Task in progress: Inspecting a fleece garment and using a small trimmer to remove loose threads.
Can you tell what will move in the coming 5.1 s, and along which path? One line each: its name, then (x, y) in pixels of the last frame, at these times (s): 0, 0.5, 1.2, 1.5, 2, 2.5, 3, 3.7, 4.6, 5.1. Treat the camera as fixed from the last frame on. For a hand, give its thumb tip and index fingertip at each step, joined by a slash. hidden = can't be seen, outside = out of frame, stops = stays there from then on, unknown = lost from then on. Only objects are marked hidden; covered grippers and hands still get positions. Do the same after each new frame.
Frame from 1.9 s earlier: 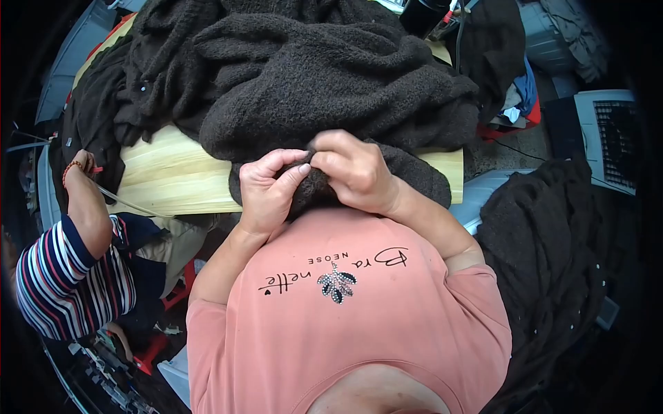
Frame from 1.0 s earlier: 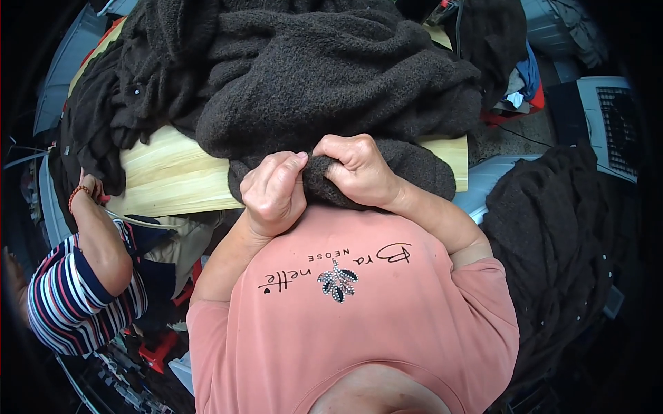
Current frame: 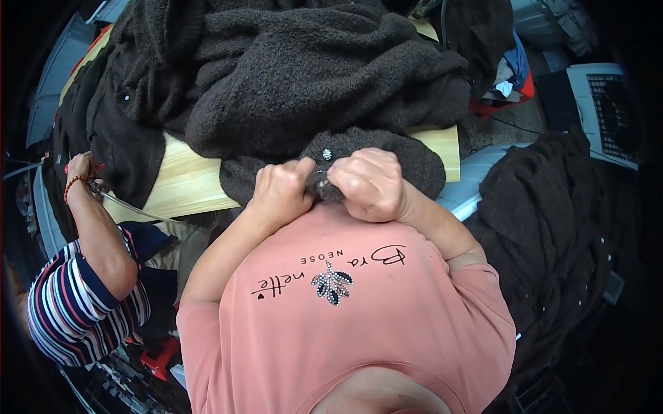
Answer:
dark brown fleece cardigan: (337, 164) (315, 187) (313, 212) (328, 267) (190, 275) (285, 229) (585, 208) (551, 238) stops
dark brown fleece cardigan: (316, 78) (316, 78) (316, 78) (316, 78) (316, 78) (316, 78) (316, 78) (316, 78) (313, 129) (300, 123)
left hand: (313, 185)/(311, 173) (229, 175)/(233, 164) (250, 260)/(241, 244) (341, 285)/(339, 248) (375, 300)/(398, 275) (526, 358)/(541, 347) (548, 366)/(558, 357) (490, 354)/(502, 354) (237, 218)/(239, 210) (170, 139)/(161, 123)
right hand: (338, 182)/(338, 176) (362, 238)/(364, 226) (382, 207)/(383, 196) (346, 364)/(335, 365) (347, 280)/(352, 266) (383, 291)/(385, 282) (440, 324)/(443, 316) (447, 326)/(450, 316) (374, 152)/(398, 133) (358, 99)/(350, 84)

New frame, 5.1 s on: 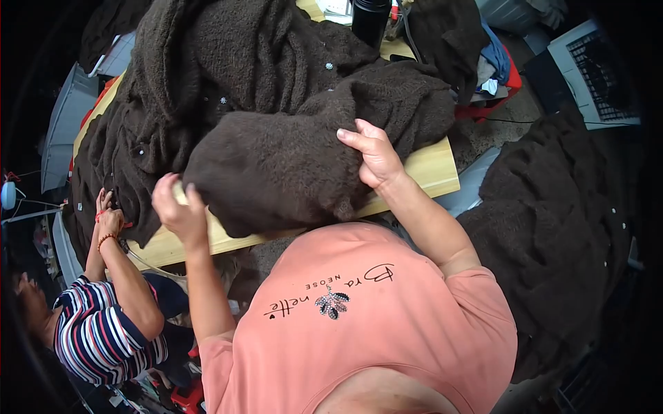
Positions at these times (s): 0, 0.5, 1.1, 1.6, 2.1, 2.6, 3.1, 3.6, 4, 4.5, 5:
dark brown fleece cardigan: (300, 160) (316, 159) (319, 162) (307, 164) (308, 161) (277, 161) (260, 170) (259, 170) (257, 169) (258, 171) (268, 169)
left hand: (183, 188)/(173, 175) (278, 176)/(271, 157) (243, 210)/(246, 196) (136, 139)/(142, 132) (226, 184)/(223, 170) (183, 170)/(182, 159) (296, 169)/(296, 169) (292, 185)/(293, 175) (280, 193)/(285, 178) (269, 191)/(269, 182) (284, 178)/(282, 176)
right hand: (340, 132)/(332, 120) (371, 110)/(383, 89) (411, 99)/(417, 93) (384, 95)/(405, 79) (379, 86)/(384, 82) (363, 175)/(347, 175) (321, 187)/(315, 182) (310, 185)/(300, 182) (307, 184)/(293, 173) (296, 177)/(286, 169) (330, 160)/(312, 128)

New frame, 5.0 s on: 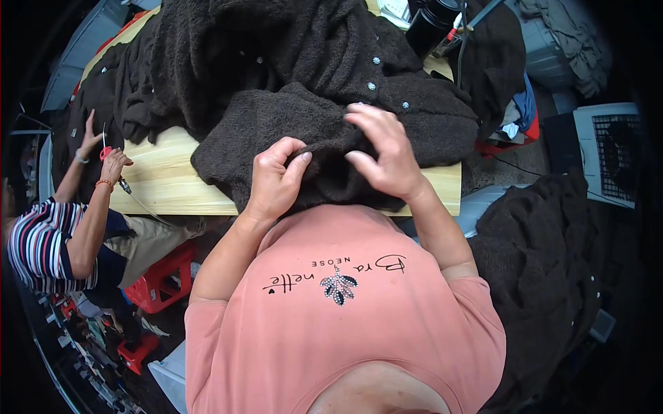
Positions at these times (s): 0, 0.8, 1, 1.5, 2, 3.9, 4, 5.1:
dark brown fleece cardigan: (290, 143) (292, 146) (298, 146) (308, 148) (305, 150) (296, 144) stops
left hand: (306, 156)/(305, 153) (328, 175)/(326, 174) (323, 167)/(325, 165) (301, 142)/(305, 141) (342, 157)/(342, 153) (318, 167)/(328, 160) (317, 168)/(328, 159) (325, 170)/(328, 166)
right hand: (357, 153)/(353, 116) (339, 167)/(337, 165) (353, 153)/(354, 140) (372, 174)/(368, 162) (368, 213)/(352, 206) (347, 169)/(341, 164) (347, 168)/(340, 163) (365, 150)/(365, 137)

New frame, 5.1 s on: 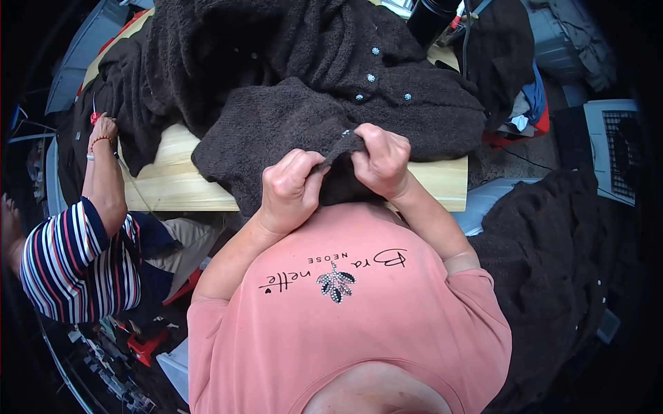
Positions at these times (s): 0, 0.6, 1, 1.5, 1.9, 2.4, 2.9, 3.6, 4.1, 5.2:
dark brown fleece cardigan: (290, 140) (291, 142) (292, 145) (320, 138) (312, 130) (294, 138) (312, 137) (303, 140) (303, 137) (270, 137)
left hand: (318, 168)/(321, 165) (295, 157)/(298, 153) (273, 146)/(277, 142) (314, 169)/(310, 167) (313, 167)/(315, 164) (320, 177)/(320, 178) (304, 146)/(306, 148) (270, 138)/(277, 131) (271, 133)/(278, 129) (334, 167)/(338, 169)
right hand: (360, 146)/(358, 133) (377, 137)/(367, 124) (389, 141)/(384, 128) (325, 174)/(326, 164) (332, 168)/(333, 162) (332, 183)/(332, 177) (358, 153)/(359, 135) (357, 182)/(355, 144) (372, 157)/(366, 143) (347, 187)/(342, 182)

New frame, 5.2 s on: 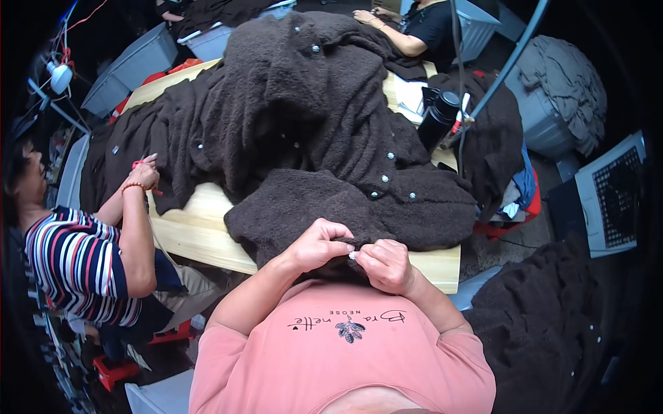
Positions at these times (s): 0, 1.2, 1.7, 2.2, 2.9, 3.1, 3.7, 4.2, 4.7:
dark brown fleece cardigan: (309, 215) (301, 213) (318, 214) (308, 214) (319, 221) (313, 232) (324, 229) (315, 221) (318, 227)
left hand: (353, 246)/(356, 248) (336, 236)/(341, 229) (336, 240)/(339, 236) (342, 239)/(351, 234) (168, 196)/(160, 184) (180, 206)/(180, 194) (345, 218)/(345, 218) (349, 238)/(350, 231) (355, 254)/(355, 253)
right hand: (362, 262)/(360, 257) (358, 242)/(349, 232) (356, 248)/(345, 238) (361, 247)/(364, 241) (409, 222)/(407, 214) (418, 215)/(414, 211) (408, 232)/(403, 221) (365, 235)/(365, 233) (361, 247)/(361, 246)

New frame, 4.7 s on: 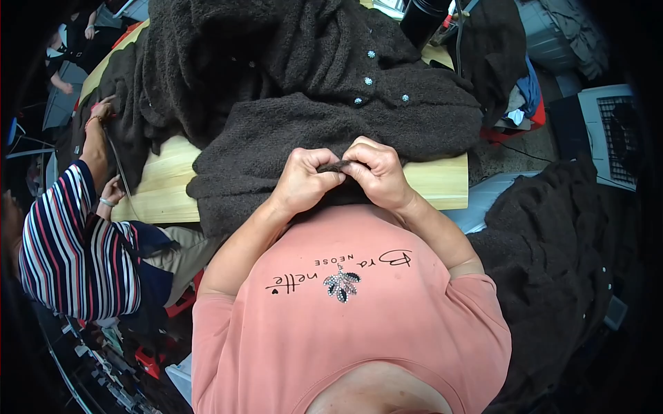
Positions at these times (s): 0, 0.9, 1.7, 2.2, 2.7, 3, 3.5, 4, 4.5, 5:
dark brown fleece cardigan: (290, 148) (259, 153) (253, 162) (270, 145) (267, 151) (279, 144) (290, 139) (291, 143) (279, 143) (282, 142)
left hand: (341, 173)/(341, 171) (318, 135)/(318, 135) (345, 157)/(346, 157) (333, 154)/(336, 152) (329, 163)/(333, 151) (327, 159)/(331, 148) (307, 170)/(314, 164) (317, 154)/(323, 151) (314, 159)/(319, 154) (318, 164)/(323, 164)
right hand: (347, 163)/(347, 161) (381, 162)/(375, 150) (360, 177)/(347, 170) (352, 164)/(344, 158) (344, 165)/(339, 159) (346, 159)/(337, 150) (330, 172)/(337, 168) (341, 164)/(346, 165) (339, 165)/(340, 160) (339, 167)/(335, 157)

